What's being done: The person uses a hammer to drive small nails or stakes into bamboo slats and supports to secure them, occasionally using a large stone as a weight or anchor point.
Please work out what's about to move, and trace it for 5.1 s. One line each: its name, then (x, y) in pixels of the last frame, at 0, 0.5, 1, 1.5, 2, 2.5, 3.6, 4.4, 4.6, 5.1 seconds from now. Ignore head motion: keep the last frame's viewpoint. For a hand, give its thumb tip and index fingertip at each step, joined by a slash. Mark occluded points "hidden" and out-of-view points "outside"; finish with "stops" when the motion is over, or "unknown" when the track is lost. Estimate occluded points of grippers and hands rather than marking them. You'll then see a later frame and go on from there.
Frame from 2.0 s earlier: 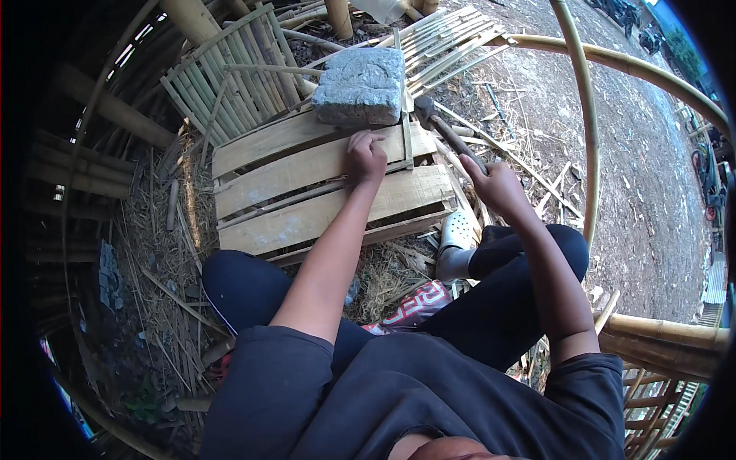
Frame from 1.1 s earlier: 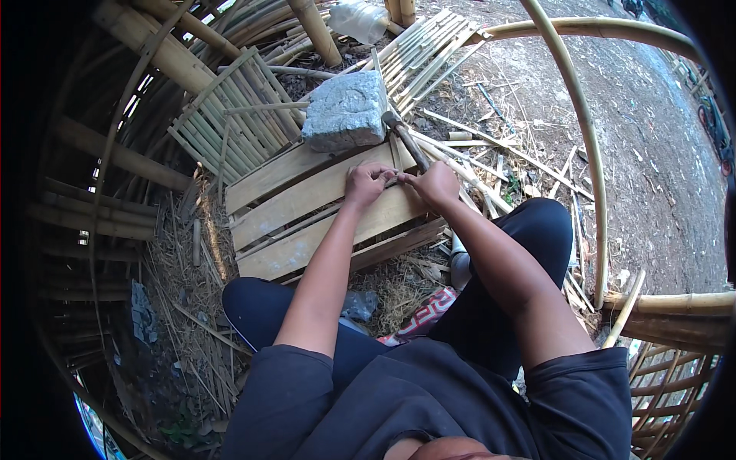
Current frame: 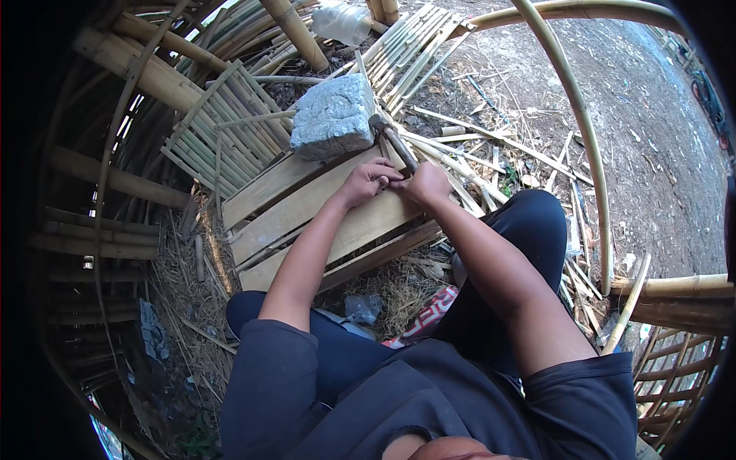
hammer with wooden handle: (399, 146) (400, 146) (400, 145) (400, 145) (400, 145) (398, 145) (408, 150) (390, 214) (391, 213) (385, 215)
left hand: (394, 181)/(400, 176) (396, 178)/(401, 177) (393, 177)/(403, 176) (396, 175)/(402, 175) (395, 176)/(400, 177) (397, 179)/(401, 172) (382, 173)/(392, 166) (380, 172)/(391, 166) (380, 172)/(390, 167) (375, 169)/(384, 163)
right hand: (395, 186)/(420, 180) (390, 186)/(422, 183) (389, 185)/(422, 184) (388, 183)/(422, 183) (391, 185)/(421, 184) (390, 183)/(421, 183) (416, 162)/(445, 181) (411, 214)/(426, 196) (405, 212)/(416, 187) (381, 180)/(395, 168)

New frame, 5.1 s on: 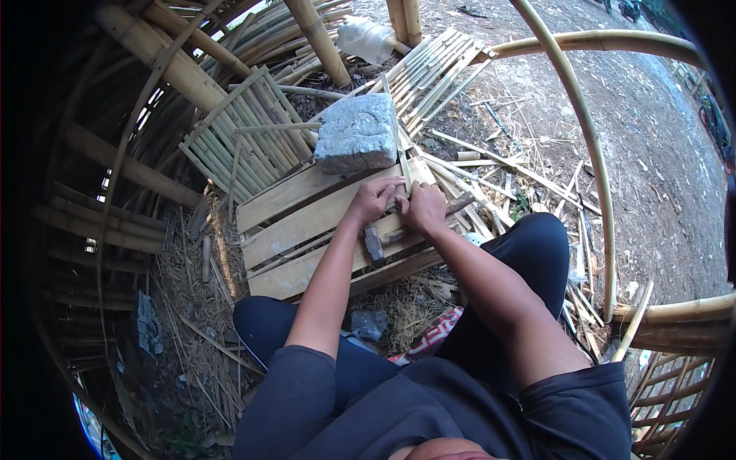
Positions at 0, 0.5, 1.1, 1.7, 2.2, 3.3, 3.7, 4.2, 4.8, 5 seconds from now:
long thin bamboo slat: (324, 238) (318, 237) (318, 237) (318, 237) (318, 237) (311, 247) (314, 247) (316, 245) (323, 242) (323, 236)
flat bamboo support strip: (401, 149) (399, 146) (401, 142) (396, 143) (393, 161) (393, 169) (393, 171) (393, 169) (398, 167) (401, 167)
left hand: (394, 187)/(402, 182) (367, 172)/(358, 152) (366, 169)/(358, 137) (365, 164)/(348, 135) (374, 171)/(361, 142) (358, 229)/(359, 215) (365, 224)/(377, 214) (368, 220)/(382, 213) (362, 221)/(372, 216) (361, 219)/(369, 215)
right hand: (398, 199)/(412, 188) (407, 191)/(412, 186) (405, 196)/(412, 188) (408, 198)/(413, 192) (406, 201)/(409, 193) (402, 195)/(412, 194) (400, 197)/(419, 192) (413, 200)/(417, 198) (400, 204)/(409, 204) (398, 206)/(409, 205)

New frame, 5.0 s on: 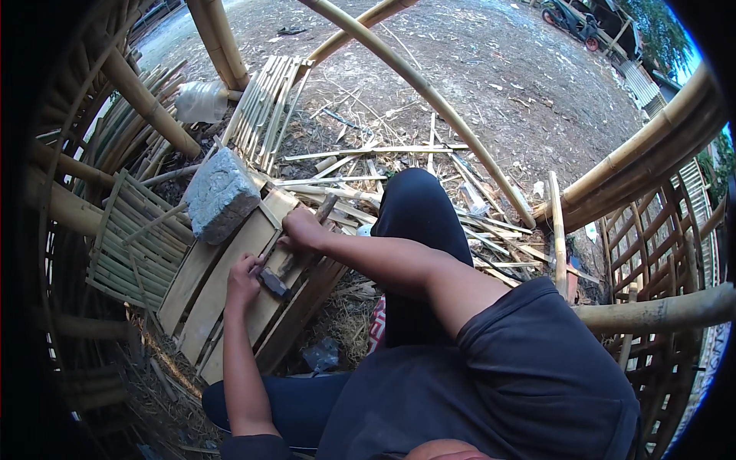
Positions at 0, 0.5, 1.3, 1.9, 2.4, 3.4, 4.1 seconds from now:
hammer with wooden handle: (294, 255) (294, 255) (294, 255) (294, 255) (294, 255) (319, 199) (300, 173)
left hand: (256, 269)/(261, 262) (256, 269)/(261, 261) (258, 268)/(260, 261) (222, 244)/(215, 251) (237, 239)/(213, 248) (267, 237)/(266, 238) (281, 241)/(277, 218)
right hand: (281, 241)/(290, 235) (286, 239)/(291, 233) (287, 238)/(290, 232) (283, 238)/(289, 233) (286, 238)/(292, 232) (350, 192)/(363, 182) (311, 180)/(324, 197)

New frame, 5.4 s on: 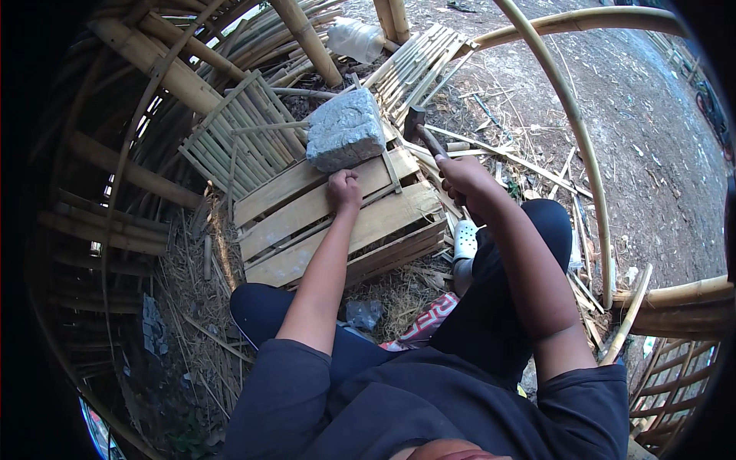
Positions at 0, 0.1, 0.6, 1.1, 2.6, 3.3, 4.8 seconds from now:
hammer with wooden handle: (434, 145) (440, 148) (440, 167) (420, 183) (391, 183) (408, 190) (386, 164)
left hand: (350, 178)/(355, 178) (354, 179)/(355, 177) (352, 180)/(324, 177) (355, 180)/(327, 176) (363, 182)/(334, 171) (362, 184)/(327, 172) (358, 180)/(326, 169)
right hand: (434, 158)/(442, 181) (437, 160)/(448, 184) (444, 191)/(463, 205) (425, 191)/(456, 216) (400, 199)/(441, 214) (411, 200)/(451, 215) (392, 179)/(440, 199)

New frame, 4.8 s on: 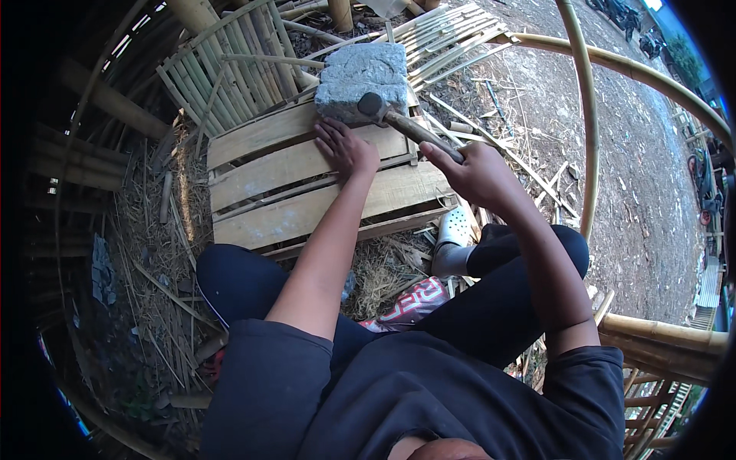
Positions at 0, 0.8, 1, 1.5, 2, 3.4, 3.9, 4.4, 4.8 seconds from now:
hammer with wooden handle: (419, 133) (429, 137) (417, 137) (427, 135) (427, 148) (438, 164) (437, 151) (439, 147) (443, 145)
left hand: (358, 138)/(326, 118) (353, 134)/(324, 117) (355, 133)/(326, 117) (355, 134)/(327, 116) (357, 131)/(332, 114) (354, 132)/(330, 115) (360, 132)/(358, 120) (399, 157)/(404, 147) (399, 154)/(405, 145)
right hand: (424, 154)/(463, 187) (431, 154)/(472, 181) (425, 159)/(467, 186) (430, 156)/(470, 178) (433, 162)/(474, 187) (435, 176)/(466, 194) (439, 160)/(453, 195) (442, 155)/(451, 193) (442, 151)/(450, 189)

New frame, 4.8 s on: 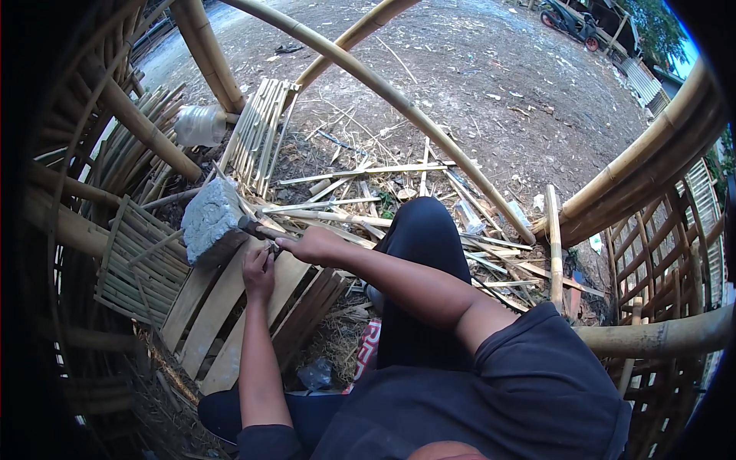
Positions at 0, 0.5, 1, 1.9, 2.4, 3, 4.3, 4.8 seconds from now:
hammer with wooden handle: (276, 235) (273, 235) (276, 234) (277, 220) (277, 215) (283, 221) (292, 225) (302, 280)
left hand: (269, 258)/(269, 249) (265, 256)/(266, 244) (266, 263)/(272, 246) (274, 247)/(278, 233) (279, 237)/(281, 225) (272, 261)/(275, 240) (270, 255)/(270, 245) (257, 249)/(267, 237)
right hand: (274, 242)/(312, 256) (279, 242)/(318, 259) (281, 241)/(319, 254) (283, 230)/(319, 250) (285, 224)/(320, 248) (288, 229)/(324, 247) (294, 236)/(331, 247) (311, 284)/(323, 258)

